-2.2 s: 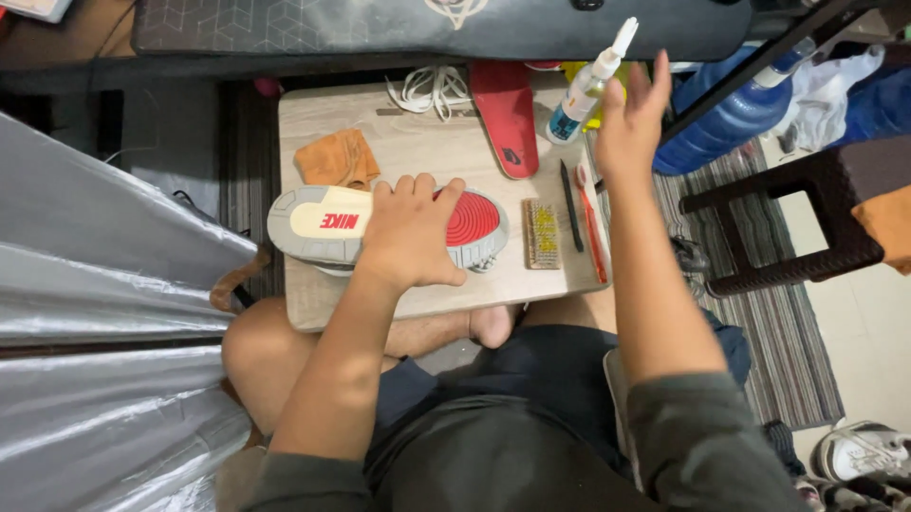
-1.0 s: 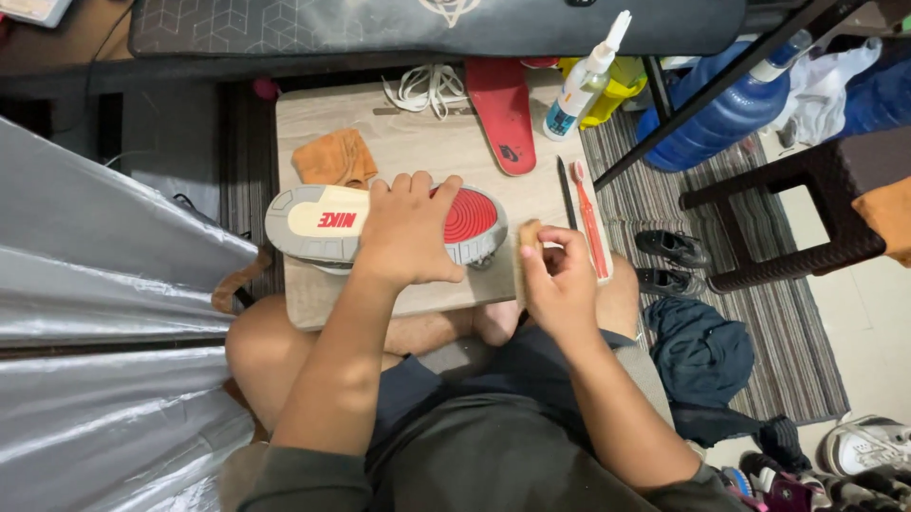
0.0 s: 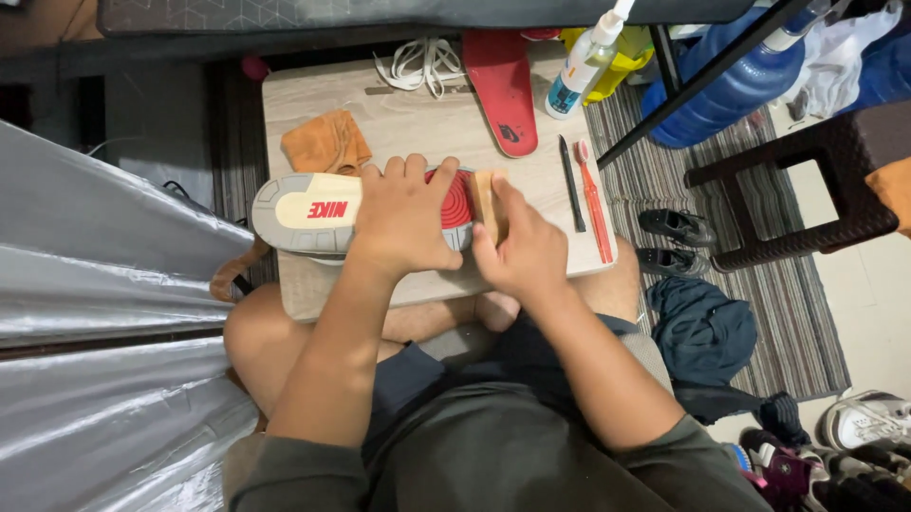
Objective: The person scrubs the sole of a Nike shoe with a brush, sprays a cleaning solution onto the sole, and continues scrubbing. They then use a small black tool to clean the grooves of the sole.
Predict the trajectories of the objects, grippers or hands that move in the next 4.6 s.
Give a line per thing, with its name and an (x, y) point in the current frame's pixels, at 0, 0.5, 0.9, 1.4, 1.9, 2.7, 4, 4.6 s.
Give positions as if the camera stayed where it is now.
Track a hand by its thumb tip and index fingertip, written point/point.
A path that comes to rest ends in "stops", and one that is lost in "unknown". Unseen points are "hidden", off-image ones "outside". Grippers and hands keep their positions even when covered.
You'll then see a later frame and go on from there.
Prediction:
wooden scrub brush: (487, 208) (501, 269) (487, 220) (498, 264) (486, 197) (495, 218) (488, 228) (485, 204)
right hand: (473, 230)/(493, 178) (489, 301)/(509, 243) (470, 248)/(492, 195) (483, 293)/(505, 239) (473, 220)/(496, 172) (477, 244)/(501, 192) (474, 256)/(497, 203) (471, 224)/(494, 182)

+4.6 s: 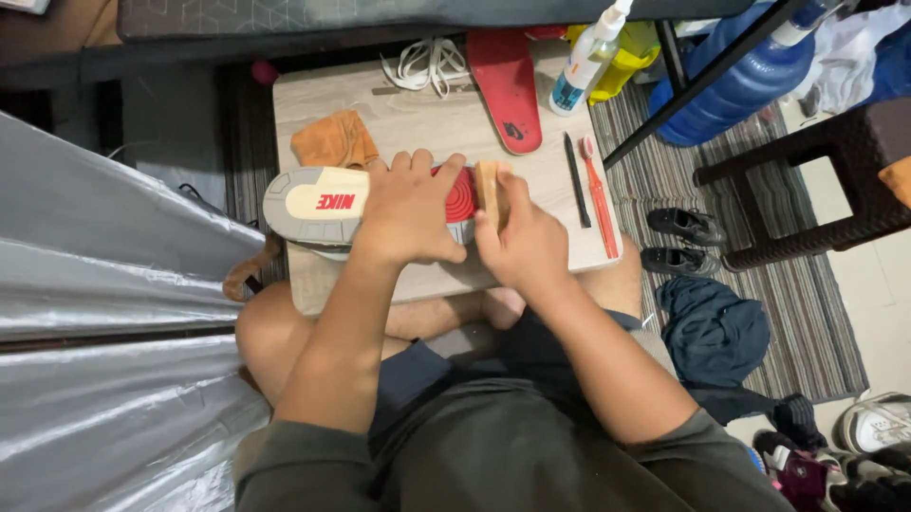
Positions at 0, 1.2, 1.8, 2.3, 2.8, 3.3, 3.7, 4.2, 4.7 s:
wooden scrub brush: (490, 196) (491, 186) (511, 266) (493, 190) (504, 267) (488, 194) (499, 249) (498, 233) (499, 218)
right hand: (477, 216)/(499, 176) (476, 202)/(500, 164) (495, 292)/(522, 236) (482, 208)/(507, 168) (489, 295)/(517, 241) (477, 216)/(499, 172) (484, 276)/(505, 226) (483, 259)/(507, 208) (484, 243)/(509, 196)

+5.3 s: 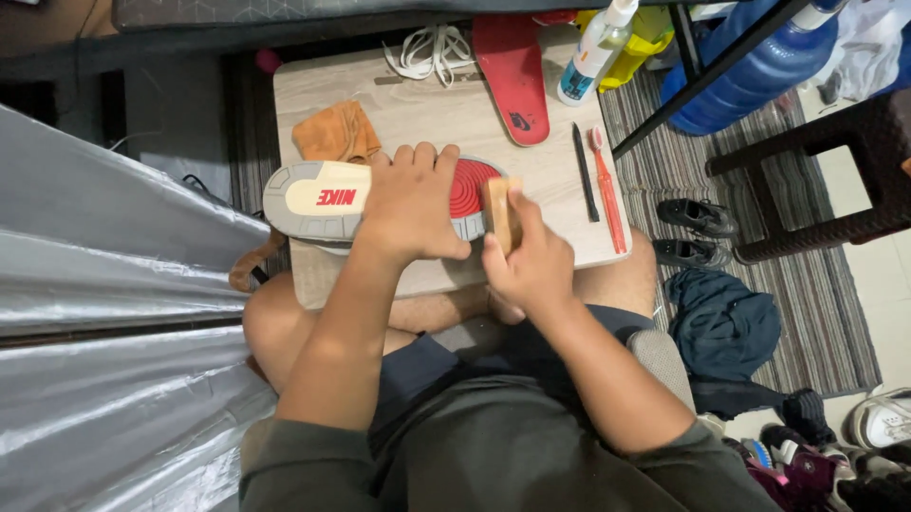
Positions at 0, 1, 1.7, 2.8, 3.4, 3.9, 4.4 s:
wooden scrub brush: (500, 213) (528, 252) (500, 226) (498, 201) (518, 261) (506, 179) (517, 276)
left hand: (473, 256)/(448, 148) (465, 243)/(441, 136) stops
right hand: (484, 239)/(509, 192) (510, 276)/(538, 222) (483, 251)/(507, 200) (483, 221)/(506, 175) (501, 287)/(522, 234) (490, 198)/(510, 158) (502, 306)/(520, 252)

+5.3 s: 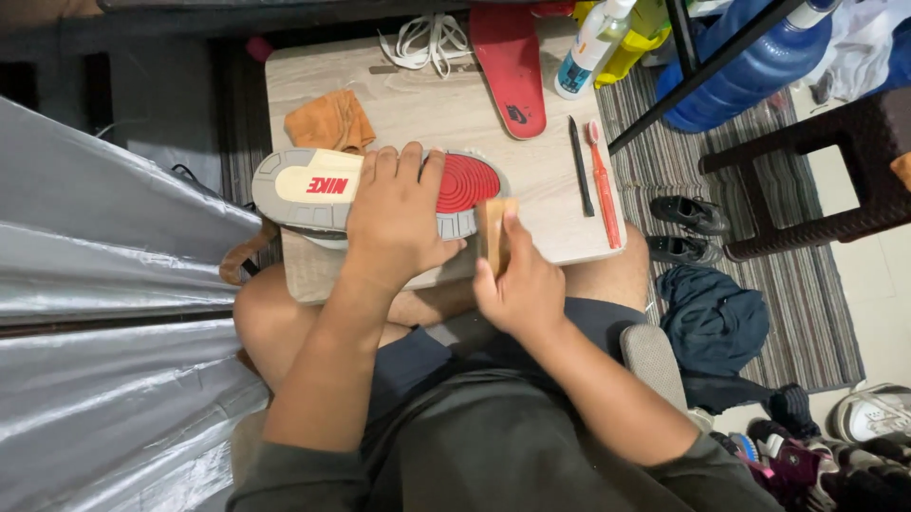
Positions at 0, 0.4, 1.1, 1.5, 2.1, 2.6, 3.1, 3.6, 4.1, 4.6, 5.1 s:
wooden scrub brush: (497, 235) (498, 234) (499, 242) (502, 219) (505, 232) (504, 211) (493, 179) (517, 251) (502, 193) (509, 237) (497, 185)
right hand: (480, 265)/(506, 214) (483, 262)/(511, 211) (480, 271)/(507, 219) (484, 246)/(510, 198) (484, 258)/(508, 210) (481, 239)/(512, 188) (476, 210)/(501, 156) (500, 280)/(532, 226) (478, 225)/(510, 172) (487, 266)/(520, 216) (481, 213)/(500, 162)

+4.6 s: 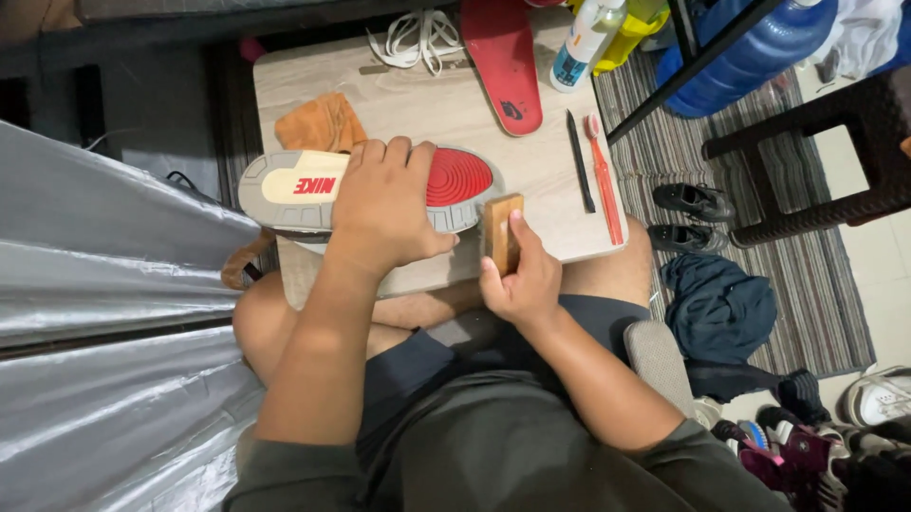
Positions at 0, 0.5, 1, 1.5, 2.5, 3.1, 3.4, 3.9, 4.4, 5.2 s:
wooden scrub brush: (501, 233) (486, 180) (497, 239) (479, 186) (491, 205) (498, 219) (495, 200) (507, 260) (492, 178) (491, 218)
right hand: (480, 263)/(511, 212) (472, 210)/(490, 157) (481, 269)/(507, 212) (462, 217)/(487, 166) (475, 236)/(498, 188) (484, 248)/(504, 197) (481, 230)/(500, 182) (491, 290)/(511, 231) (477, 204)/(494, 156) (476, 247)/(494, 194)

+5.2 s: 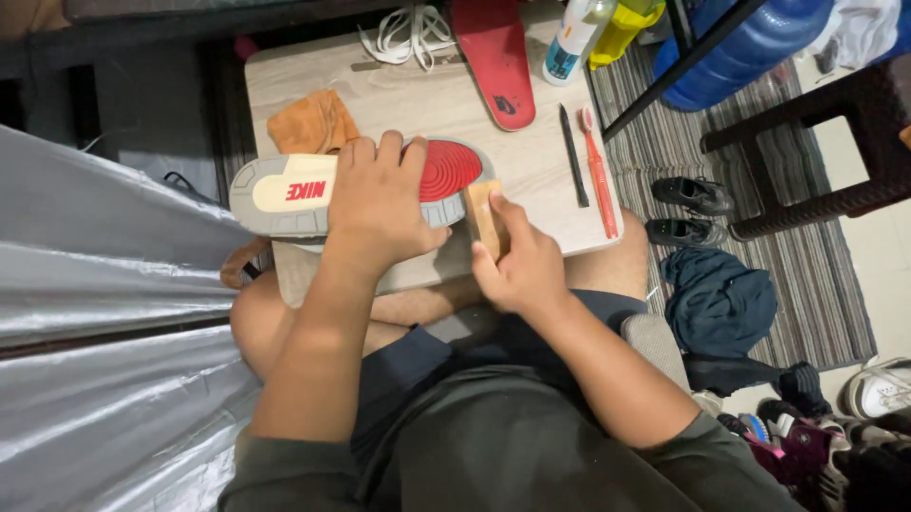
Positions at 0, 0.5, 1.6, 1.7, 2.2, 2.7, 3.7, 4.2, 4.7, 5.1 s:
wooden scrub brush: (485, 219) (483, 226) (492, 251) (498, 248) (484, 187) (489, 213) (479, 181) (491, 235) (479, 178) (485, 236)
right hand: (470, 248)/(488, 195) (468, 256)/(488, 206) (481, 280)/(500, 227) (485, 275)/(505, 218) (469, 216)/(489, 166) (475, 240)/(495, 188) (465, 206)/(484, 159) (479, 263)/(497, 211) (466, 204)/(485, 157) (469, 263)/(490, 212)

